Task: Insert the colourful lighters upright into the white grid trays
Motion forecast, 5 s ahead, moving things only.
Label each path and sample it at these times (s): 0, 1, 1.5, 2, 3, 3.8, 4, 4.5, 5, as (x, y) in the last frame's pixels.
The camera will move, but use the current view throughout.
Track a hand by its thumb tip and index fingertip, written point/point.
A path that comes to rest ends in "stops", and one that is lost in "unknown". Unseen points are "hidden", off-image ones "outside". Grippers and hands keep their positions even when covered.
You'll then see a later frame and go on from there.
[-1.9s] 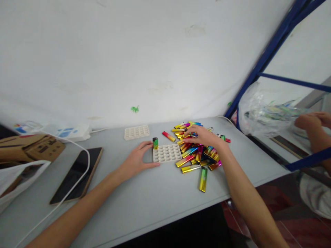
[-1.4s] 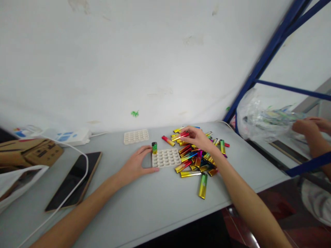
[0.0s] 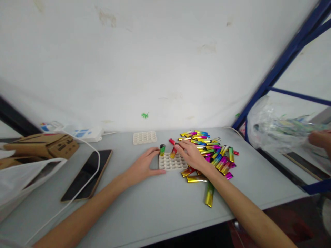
red and gold lighter: (174, 152) (167, 149) stops
red and gold lighter: (173, 143) (173, 143) (176, 145) (181, 139) (179, 145) (173, 149) stops
right hand: (175, 146)/(178, 153) (172, 150)/(170, 150) (176, 146)/(177, 146) (177, 138)/(176, 141) (177, 138)/(174, 144) (172, 149)/(174, 148) (173, 153)/(174, 151) (190, 143)/(188, 141) (192, 138)/(191, 138)

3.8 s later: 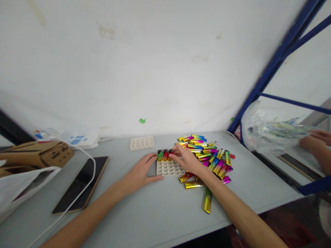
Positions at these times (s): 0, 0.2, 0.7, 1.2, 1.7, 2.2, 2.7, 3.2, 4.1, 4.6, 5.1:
blue and gold lighter: hidden hidden hidden (194, 143) (179, 151) (180, 146) (186, 143) (188, 147) (176, 154) stops
right hand: (170, 154)/(171, 153) (171, 158)/(171, 156) (188, 147)/(186, 146) (189, 142)/(189, 142) (184, 148)/(182, 145) (184, 149)/(179, 146) (182, 142)/(183, 148) (182, 144)/(185, 153) (175, 158)/(178, 160) (188, 164)/(186, 162) (185, 145)/(186, 148)

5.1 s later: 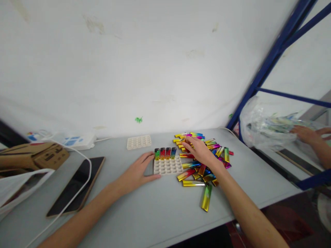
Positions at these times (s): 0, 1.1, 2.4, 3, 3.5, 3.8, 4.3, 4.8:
red and gold lighter: (185, 143) hidden (180, 150) (180, 152) (181, 154) (178, 152) stops
red and gold lighter: hidden hidden hidden hidden hidden (192, 151) (188, 142) (186, 142)

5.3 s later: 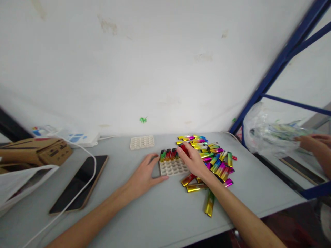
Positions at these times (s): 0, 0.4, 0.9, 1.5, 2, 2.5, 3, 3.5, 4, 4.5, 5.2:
red and gold lighter: (184, 149) (171, 163) (166, 160) (162, 159) stops
silver and gold lighter: hidden hidden hidden hidden (199, 144) (199, 139) (194, 145) (188, 147) (183, 152) (174, 158) (167, 158)
right hand: (177, 148)/(181, 155) (167, 162)/(174, 166) (166, 162)/(167, 161) (165, 160)/(171, 162) (198, 149)/(196, 145) (198, 139)/(196, 139) (193, 137)/(193, 147) (184, 145)/(192, 156) (177, 150)/(184, 158) (171, 157)/(175, 162) (165, 161)/(171, 160)

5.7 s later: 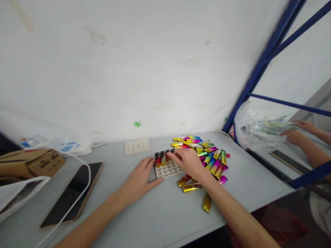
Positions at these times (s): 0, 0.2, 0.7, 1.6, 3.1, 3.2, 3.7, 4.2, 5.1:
silver and gold lighter: hidden (192, 144) (185, 138) (183, 151) (169, 159) stops
silver and gold lighter: hidden hidden hidden hidden hidden hidden (178, 140) (180, 141) (186, 138)
right hand: (169, 153)/(175, 158) (189, 142)/(190, 142) (187, 139)/(188, 138) (183, 140)/(184, 157) (169, 158)/(169, 157) (168, 159)/(168, 158) (183, 141)/(183, 145) (182, 143)/(180, 141) (189, 131)/(184, 133)

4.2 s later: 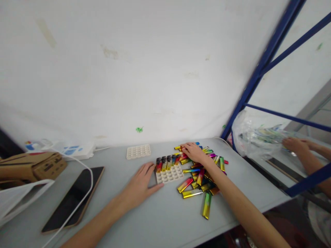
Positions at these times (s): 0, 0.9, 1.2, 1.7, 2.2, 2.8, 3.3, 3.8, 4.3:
silver and gold lighter: (180, 147) (187, 145) (184, 151) (184, 155) (181, 162) (174, 163) stops
right hand: (183, 149)/(180, 147) (190, 137)/(185, 140) (183, 144)/(182, 152) (178, 152)/(186, 161) (179, 155)/(184, 162) (176, 164)/(180, 167) (174, 164)/(182, 166) (185, 148)/(185, 152) (189, 152)/(187, 151)

